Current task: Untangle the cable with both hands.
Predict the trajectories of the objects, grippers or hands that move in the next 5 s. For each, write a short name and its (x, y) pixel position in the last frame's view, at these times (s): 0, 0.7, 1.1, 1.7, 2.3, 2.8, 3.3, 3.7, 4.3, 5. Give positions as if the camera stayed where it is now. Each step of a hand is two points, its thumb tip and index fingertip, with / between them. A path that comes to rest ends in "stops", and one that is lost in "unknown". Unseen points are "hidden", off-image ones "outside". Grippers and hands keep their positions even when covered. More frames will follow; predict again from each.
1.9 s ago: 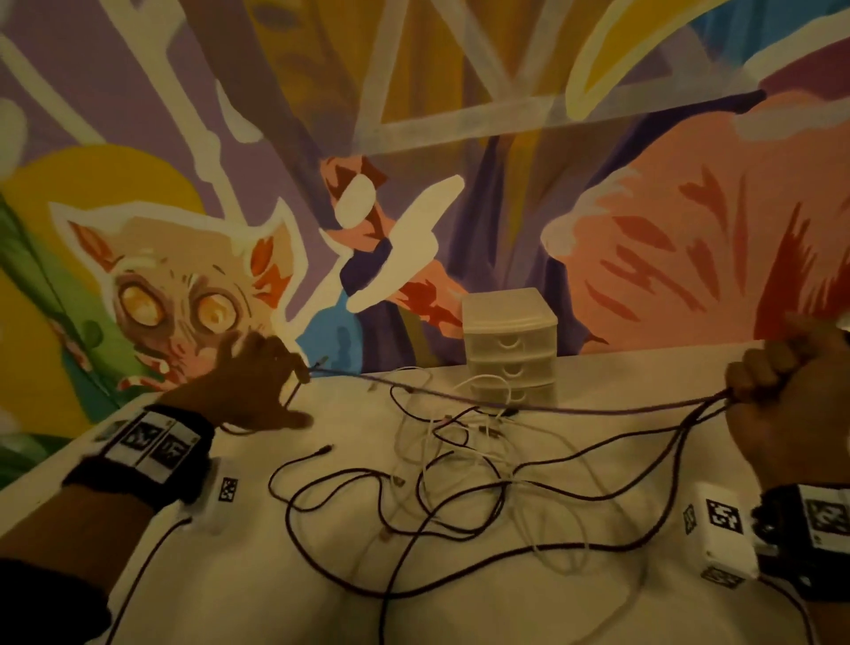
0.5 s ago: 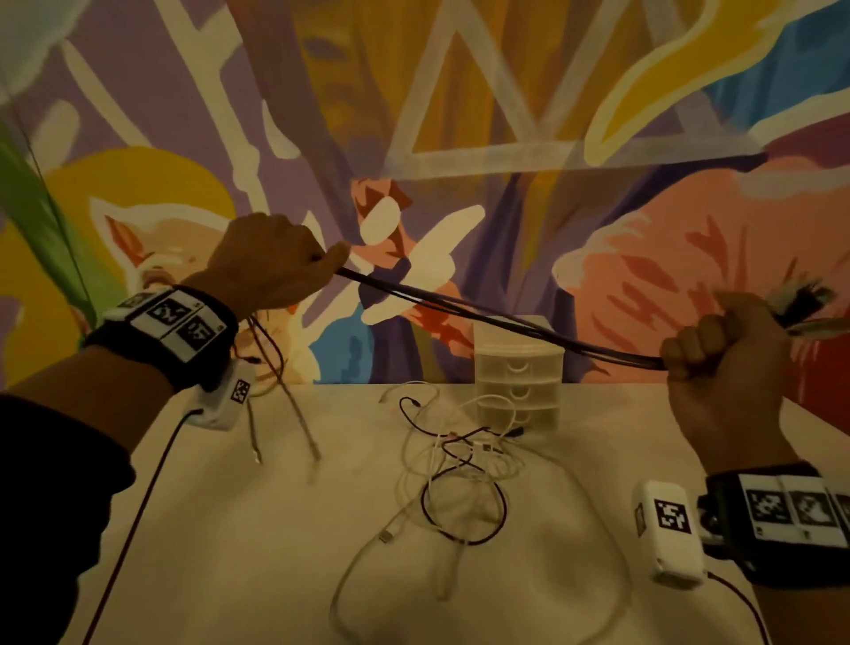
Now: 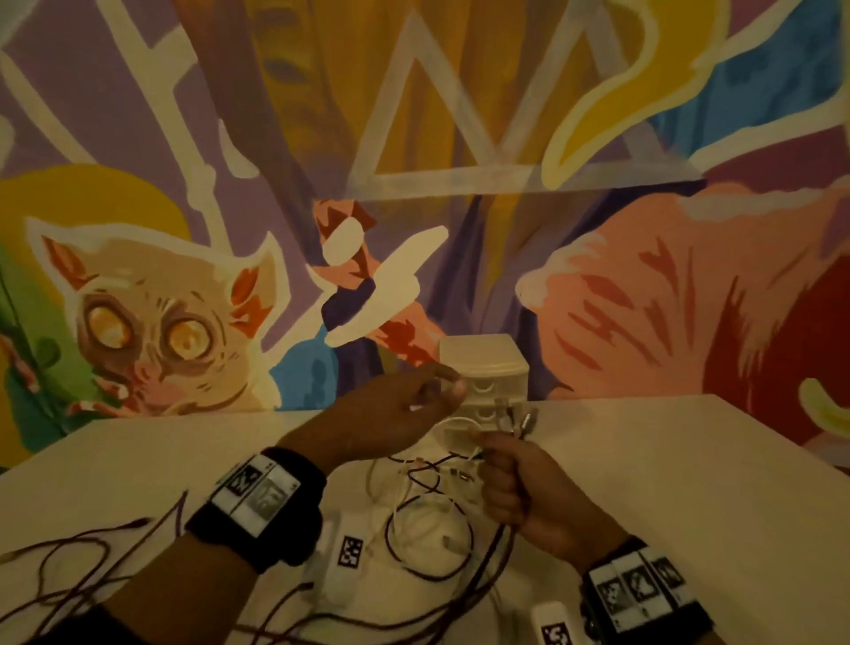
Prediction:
bundle of dark cables: (412, 622) (472, 621) (486, 620) outside (480, 644) (472, 608) (448, 551) (456, 549) (462, 565) (463, 551)
white USB cable: (432, 505) (432, 505) (432, 505) (432, 505) (432, 464) (416, 451) (431, 448) (455, 455) (442, 450) (429, 439)
left hand: (464, 387)/(464, 382) (523, 422)/(515, 417) (554, 409)/(551, 406) (353, 435)/(370, 438) (409, 465)/(412, 464) (394, 460)/(397, 464) (444, 477)/(459, 445) (459, 473)/(465, 472) (440, 457)/(454, 470) (421, 440)/(438, 458)
right hand: (472, 441)/(517, 464) (477, 454)/(513, 487) (501, 457)/(530, 478) (523, 434)/(560, 476) (497, 471)/(492, 492) (471, 482)/(477, 481) (460, 421)/(458, 415) (460, 423)/(462, 421) (453, 440)/(467, 456) (453, 433)/(456, 449)

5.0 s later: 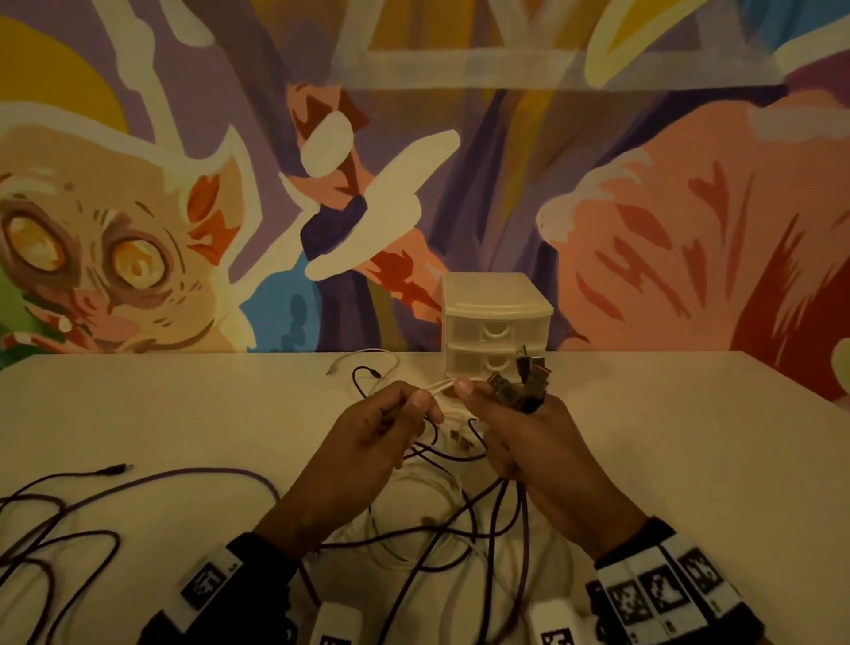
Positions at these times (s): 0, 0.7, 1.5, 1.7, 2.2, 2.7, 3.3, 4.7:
bundle of dark cables: (471, 532) (474, 537) (479, 518) (480, 542) (481, 552) (480, 513) (464, 550) (470, 530)
white USB cable: (436, 392) (461, 412) (503, 395) (465, 427) (445, 401) (480, 360) (431, 420) (447, 358)
left hand: (421, 393)/(441, 417) (441, 432)/(452, 441) (461, 475)/(462, 484) (442, 429)/(462, 430) (425, 408)/(437, 403) (430, 423)/(443, 412) (433, 428)/(440, 427) (415, 408)/(433, 411)
right hand: (463, 386)/(463, 405) (500, 350)/(484, 366) (597, 313)/(568, 324) (508, 352)/(495, 389) (485, 387)/(499, 440) (585, 321)/(593, 314) (468, 404)/(459, 375) (528, 357)/(524, 347)

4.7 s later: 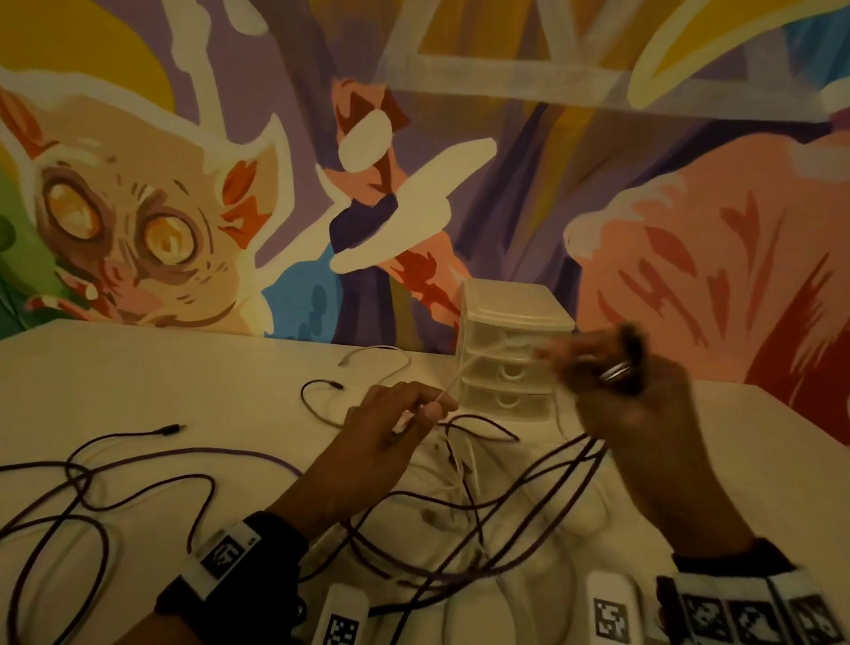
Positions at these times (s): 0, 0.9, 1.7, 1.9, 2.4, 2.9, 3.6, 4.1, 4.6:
bundle of dark cables: (485, 532) (491, 547) (577, 553) (588, 542) (560, 554) (531, 571) (509, 579) (520, 595) (525, 607)
white USB cable: (471, 362) (422, 284) (597, 446) (582, 449) (537, 343) (501, 388) (482, 435) (460, 481) (463, 498)
left hand: (435, 408)/(451, 412) (401, 330)/(413, 331) (605, 468)/(620, 452) (602, 453)/(598, 449) (536, 351)/(525, 349) (499, 398)/(489, 393) (480, 382)/(483, 383) (509, 427)/(497, 408) (522, 425)/(517, 398)
right hand: (555, 368)/(554, 358) (591, 338)/(584, 355) (725, 362)/(745, 437) (732, 361)/(747, 432) (629, 357)/(575, 362) (540, 370)/(529, 395) (491, 410)/(505, 426) (465, 450)/(483, 460) (479, 461)/(480, 467)

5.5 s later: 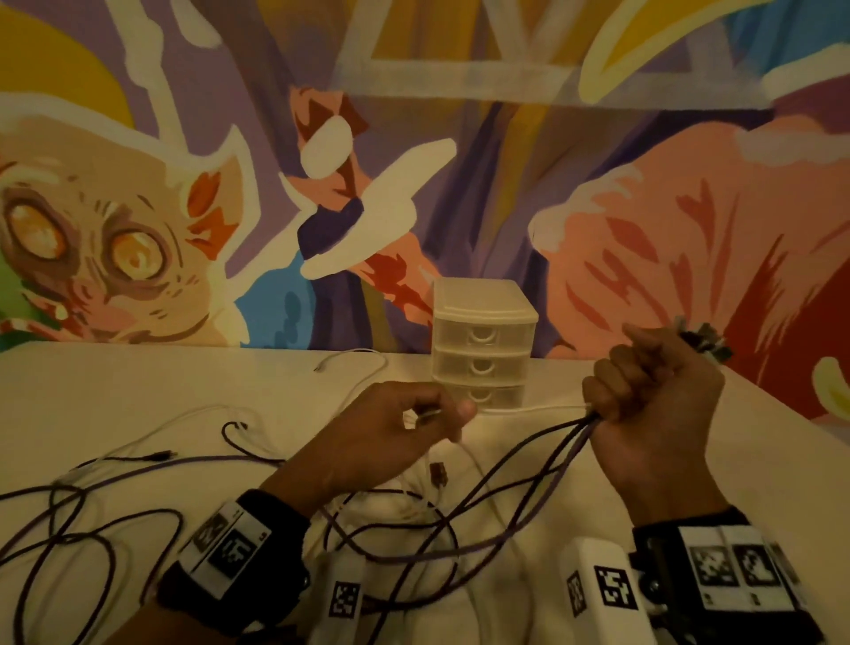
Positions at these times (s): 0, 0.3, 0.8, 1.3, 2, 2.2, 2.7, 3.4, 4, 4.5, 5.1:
bundle of dark cables: (452, 539) (465, 561) (466, 549) (450, 557) (513, 521) (472, 438) (307, 494) (409, 615) (438, 570) (421, 565) (418, 533)
white USB cable: (505, 411) (478, 413) (500, 325) (351, 374) (555, 454) (522, 408) (326, 487) (437, 555) (466, 510) (430, 496) (454, 488)
white USB cable: hidden hidden hidden hidden hidden hidden (437, 592) (426, 501) (477, 355) (426, 382) (457, 393)
left hand: (466, 406)/(455, 441) (430, 359)/(441, 383) (452, 399)/(454, 416) (157, 305)/(59, 353) (595, 516)/(596, 465) (538, 442)/(517, 460) (190, 461)/(113, 471) (427, 525)/(444, 503) (445, 360)/(444, 355) (421, 367)/(437, 375) (444, 388)/(460, 416)
right hand: (624, 340)/(667, 378) (499, 367)/(514, 395) (637, 299)/(605, 319) (622, 322)/(606, 347) (738, 317)/(771, 383) (749, 320)/(782, 385) (521, 349)/(576, 396) (516, 404)/(571, 433) (506, 368)/(538, 394) (492, 377)/(495, 392) (522, 355)/(541, 381)

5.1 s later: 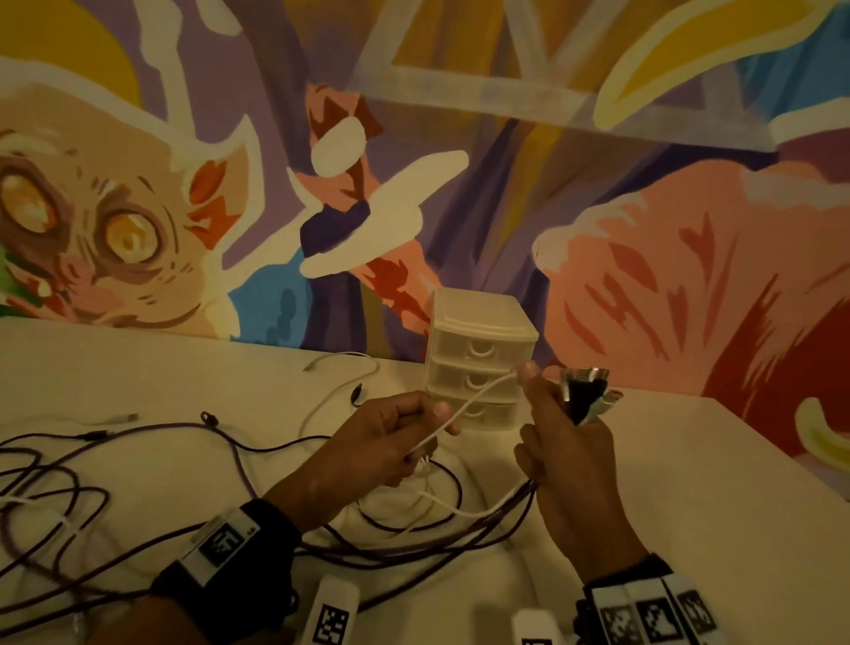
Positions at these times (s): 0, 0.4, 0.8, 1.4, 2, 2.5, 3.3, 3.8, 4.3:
bundle of dark cables: (405, 552) (400, 564) (391, 525) (403, 565) (419, 548) (410, 537) (412, 547) (416, 561) (404, 524)
white USB cable: (445, 507) (433, 532) (452, 491) (431, 549) (454, 529) (476, 490) (471, 500) (443, 534) (434, 516)
white USB cable: (458, 410) (482, 440) (494, 436) (445, 408) (462, 391) (475, 398) (469, 373) (465, 399) (344, 267)
left hand: (442, 403)/(455, 433) (471, 434)/(476, 446) (456, 427)/(452, 460) (434, 416)/(435, 425) (429, 403)/(432, 433) (429, 423)/(435, 443) (427, 414)/(434, 439) (443, 431)/(448, 441) (181, 239)/(186, 230)
right hand: (523, 375)/(541, 403) (491, 383)/(498, 424) (628, 358)/(599, 413) (466, 415)/(457, 438) (508, 401)/(517, 431) (607, 356)/(590, 375) (573, 369)/(568, 386) (538, 371)/(534, 385) (600, 359)/(624, 401)

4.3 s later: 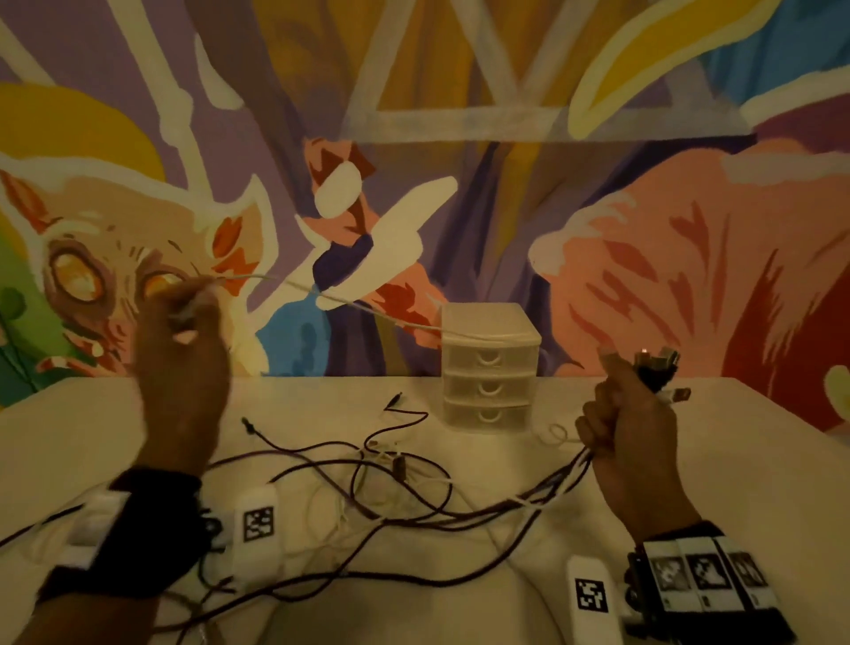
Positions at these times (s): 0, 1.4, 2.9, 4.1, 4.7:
bundle of dark cables: (432, 525) (405, 350) (459, 555) (434, 573) (424, 568)
white USB cable: (458, 516) (404, 354) (499, 529) (495, 561) (485, 550)
white USB cable: (352, 306) (431, 366) (508, 525) (500, 555) (491, 541)
thin black cable: (392, 455) (392, 455) (395, 449) (436, 481) (474, 463)
left hand: (217, 295)/(220, 286) (243, 292)/(250, 305) (382, 407)/(357, 413) (448, 432)/(460, 455) (478, 465)/(489, 480)
right hand: (597, 358)/(621, 394) (651, 356)/(689, 414) (530, 393)/(574, 427) (489, 412)/(488, 439) (474, 416)/(490, 452)

